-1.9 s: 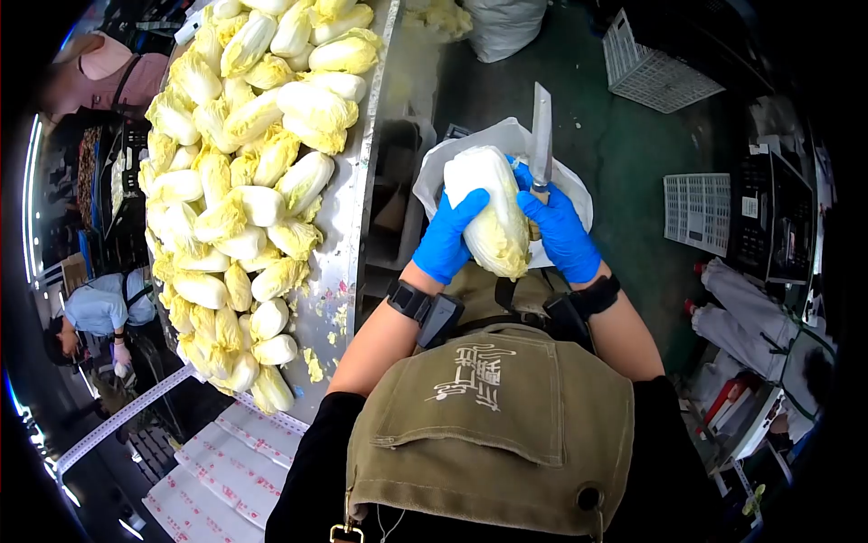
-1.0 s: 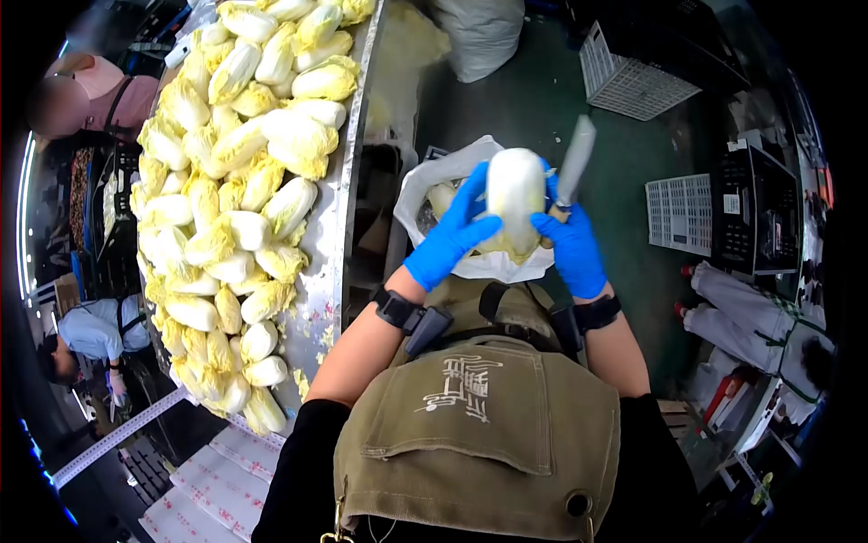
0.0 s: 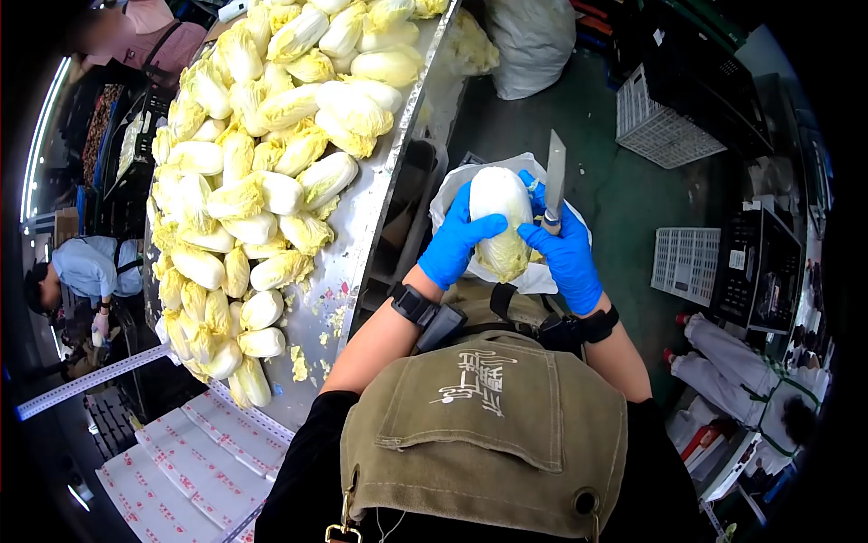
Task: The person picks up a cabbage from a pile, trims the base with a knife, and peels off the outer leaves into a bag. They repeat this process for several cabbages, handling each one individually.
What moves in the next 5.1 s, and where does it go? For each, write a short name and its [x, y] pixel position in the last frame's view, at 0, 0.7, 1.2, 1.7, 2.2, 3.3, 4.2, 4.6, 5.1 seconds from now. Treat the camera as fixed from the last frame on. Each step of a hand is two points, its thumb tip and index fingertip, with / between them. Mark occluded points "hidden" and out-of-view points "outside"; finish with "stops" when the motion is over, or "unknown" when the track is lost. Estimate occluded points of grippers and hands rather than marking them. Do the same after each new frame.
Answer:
knife with wooden handle: [555, 187] [573, 171] [547, 183] [552, 184] [561, 181] [523, 174] [530, 179] [551, 190] [567, 184]
pale yellow napa cabbage: [500, 220] [491, 228] [493, 227] [495, 233] [475, 234] [484, 221] [501, 220] [460, 236] [485, 258]
left hand: [502, 220]/[495, 179] [486, 212]/[489, 193] [475, 207]/[500, 184] [510, 227]/[502, 193] [450, 223]/[486, 193] [484, 206]/[484, 181] [510, 214]/[502, 184] [474, 227]/[475, 202] [476, 235]/[514, 237]
right hand: [521, 229]/[528, 194] [542, 210]/[542, 187] [526, 229]/[518, 198] [534, 231]/[537, 196] [531, 231]/[525, 200] [509, 221]/[507, 196] [514, 228]/[518, 199] [549, 230]/[549, 207] [519, 230]/[522, 213]

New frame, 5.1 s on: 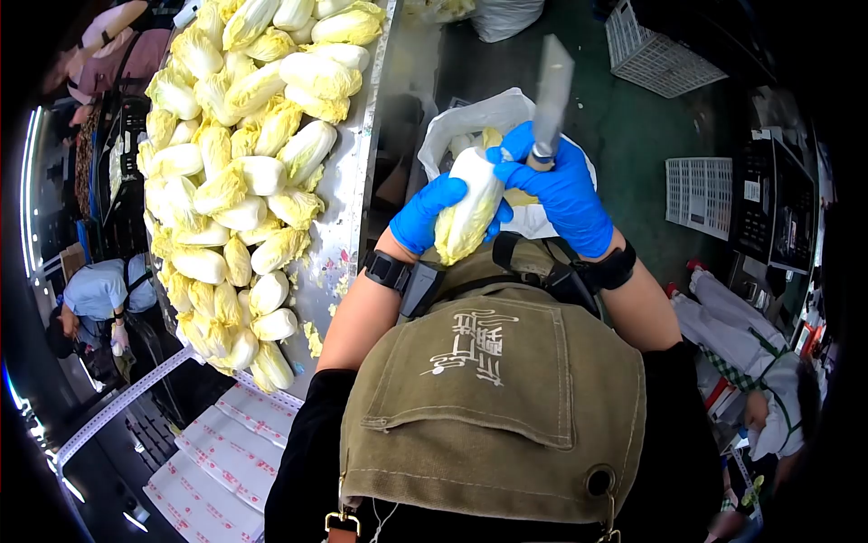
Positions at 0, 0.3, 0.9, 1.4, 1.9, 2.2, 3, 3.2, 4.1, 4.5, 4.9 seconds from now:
knife with wooden handle: [549, 109] [552, 104] [525, 111] [527, 111] [516, 124] [546, 147] [497, 186] [547, 156] [520, 124] [546, 117] [530, 137]
pale yellow napa cabbage: [469, 204] [469, 177] [475, 168] [485, 169] [467, 170] [448, 181] [476, 202] [477, 207] [492, 182] [472, 196] [451, 203]
left hand: [454, 179]/[503, 177] [435, 147]/[477, 136] [483, 158]/[479, 129] [463, 143]/[477, 126] [484, 169]/[476, 142] [445, 163]/[468, 148] [496, 207]/[506, 178] [491, 216]/[504, 180] [494, 167]/[493, 137] [488, 187]/[495, 159] [456, 190]/[484, 171]
right hand: [502, 167]/[503, 147] [534, 153]/[533, 132] [514, 170]/[514, 146] [508, 172]/[511, 143] [532, 175]/[532, 153] [556, 170]/[557, 142] [544, 199]/[548, 186] [570, 188]/[575, 175] [510, 190]/[526, 159] [539, 191]/[544, 161] [551, 177]/[554, 150]

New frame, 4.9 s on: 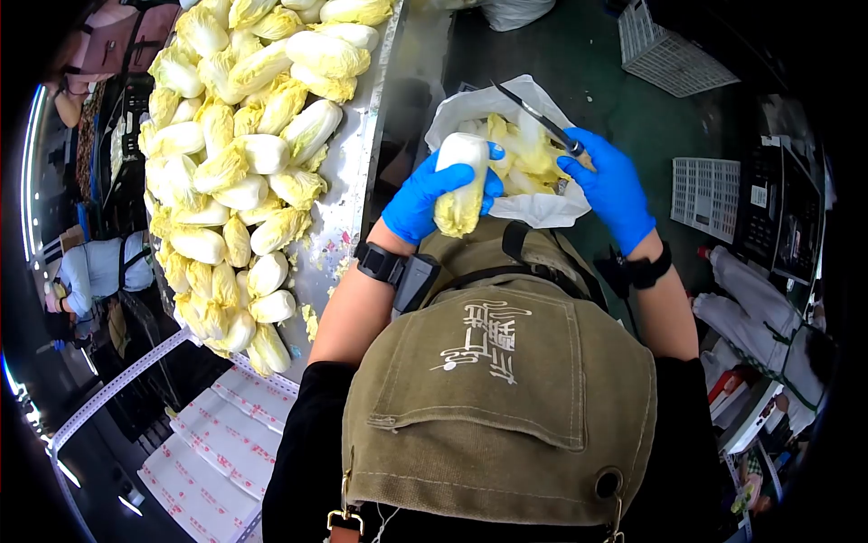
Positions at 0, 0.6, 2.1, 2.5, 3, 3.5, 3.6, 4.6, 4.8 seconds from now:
knife with wooden handle: [542, 122] [525, 161] [531, 114] [487, 83] [459, 91] [471, 11] [490, 13] [536, 173] [535, 180]
pale yellow napa cabbage: [460, 183] [482, 196] outside hidden hidden hidden hidden hidden hidden
pale yellow napa cabbage: [221, 168] [221, 168] [221, 168] [221, 168] [244, 156] [430, 100] [441, 99] [509, 189] [509, 195]
left hand: [466, 169]/[495, 153] [496, 208]/[519, 187] outside [235, 102]/[235, 84] [219, 176]/[214, 137] [390, 143]/[423, 73] [385, 131]/[394, 51] [534, 200]/[535, 158] [533, 210]/[537, 166]
right hand: [562, 164]/[567, 136] [563, 190]/[570, 180] [527, 154]/[539, 158] [489, 116]/[495, 124] [466, 122]/[474, 127] [466, 52]/[430, 49] [473, 53]/[440, 43] [582, 193]/[592, 189] [584, 199]/[593, 195]

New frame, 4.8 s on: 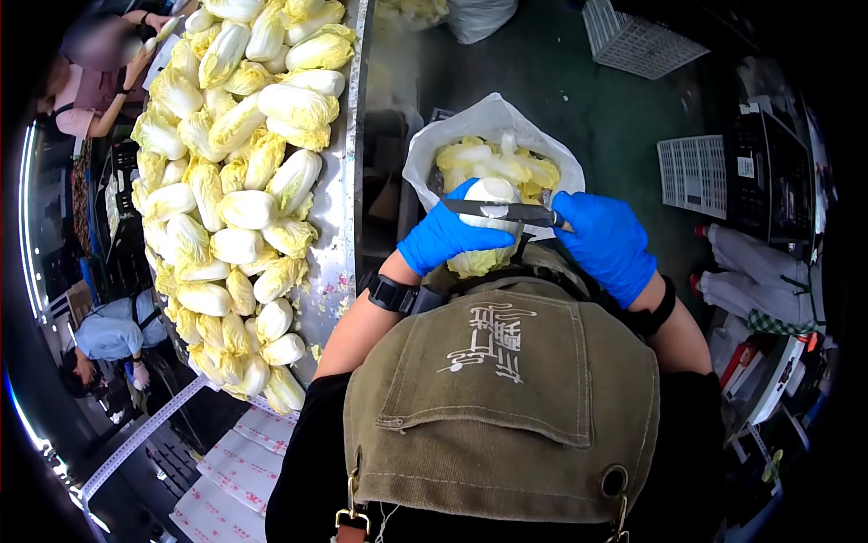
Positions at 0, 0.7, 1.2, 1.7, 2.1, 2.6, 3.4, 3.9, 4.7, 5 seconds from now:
knife with wooden handle: [506, 212] [559, 202] [531, 113] [529, 109] [537, 102] [519, 112] [531, 113] [540, 126] [518, 125] [504, 130]
pale yellow napa cabbage: [486, 225] [491, 231] [495, 180] [481, 167] [496, 175] [487, 167] [479, 179] [484, 178] [492, 188] [494, 197]
left hand: [508, 240]/[508, 195] [507, 271]/[504, 205] [487, 157]/[508, 132] [454, 137]/[474, 126] [498, 168]/[486, 125] [446, 145]/[479, 126] [449, 155]/[481, 134] [481, 166]/[491, 139] [488, 180]/[493, 150] [487, 183]/[493, 153]
right hand: [556, 222]/[564, 217] [589, 224]/[594, 219] [518, 175]/[516, 137] [509, 179]/[520, 140] [516, 174]/[522, 140] [504, 178]/[513, 141] [509, 190]/[522, 149] [505, 183]/[524, 139] [512, 193]/[516, 161] [512, 194]/[518, 159]

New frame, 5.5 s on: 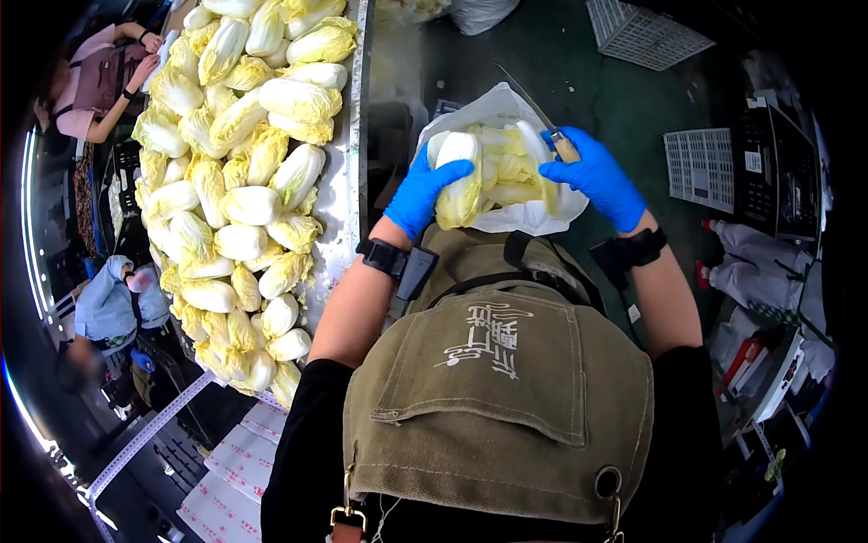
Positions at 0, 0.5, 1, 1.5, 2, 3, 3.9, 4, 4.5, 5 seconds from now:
knife with wooden handle: [542, 119] [556, 105] [535, 97] [517, 113] [561, 107] [526, 108] [548, 119] [542, 119] [513, 107] [518, 102]
pale yellow napa cabbage: [457, 179] [523, 166] [510, 156] [501, 170] [450, 183] [499, 176] [436, 179] [453, 171] [491, 162] [496, 164]
left hand: [469, 164]/[466, 136] [476, 142]/[471, 129] [513, 142]/[512, 123] [500, 156]/[510, 139] [453, 153]/[476, 151] [505, 161]/[511, 140] [444, 158]/[460, 151] [428, 138]/[461, 135] [489, 156]/[494, 118] [505, 167]/[494, 127]
right hand: [546, 166]/[548, 137] [540, 158]/[536, 135] [513, 165]/[532, 127] [518, 173]/[519, 149] [556, 164]/[553, 139] [516, 164]/[521, 147] [552, 169]/[553, 152] [544, 165]/[549, 150] [493, 182]/[515, 132] [506, 176]/[521, 136]

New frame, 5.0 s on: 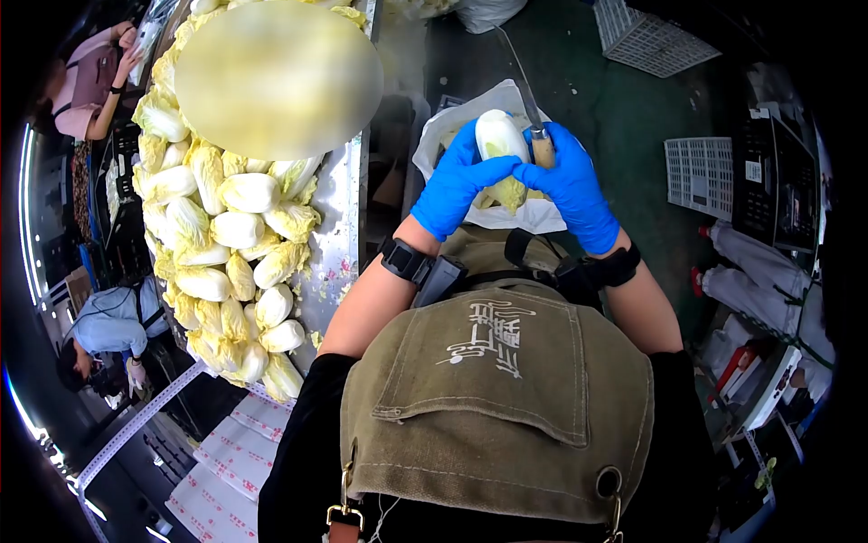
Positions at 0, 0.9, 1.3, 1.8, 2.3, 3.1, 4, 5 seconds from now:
knife with wooden handle: [526, 98] [514, 102] [547, 124] [498, 172] [555, 132] [499, 176] [553, 108] [407, 50]
pale yellow napa cabbage: [502, 157] [499, 157] [445, 170] [467, 196] [472, 215] [486, 173] [468, 171] hidden
left hand: [511, 160]/[502, 121] [509, 160]/[499, 129] [435, 145]/[473, 136] [477, 189]/[507, 168] [484, 238]/[512, 201] [523, 209]/[510, 158] [422, 124]/[483, 114] [148, 105]/[164, 82]
right hand: [512, 170]/[527, 131] [521, 166]/[527, 150] [552, 162]/[559, 142] [558, 198]/[562, 168] [588, 172]/[597, 160] [561, 202]/[567, 187] [579, 151]/[589, 139] [404, 103]/[415, 110]

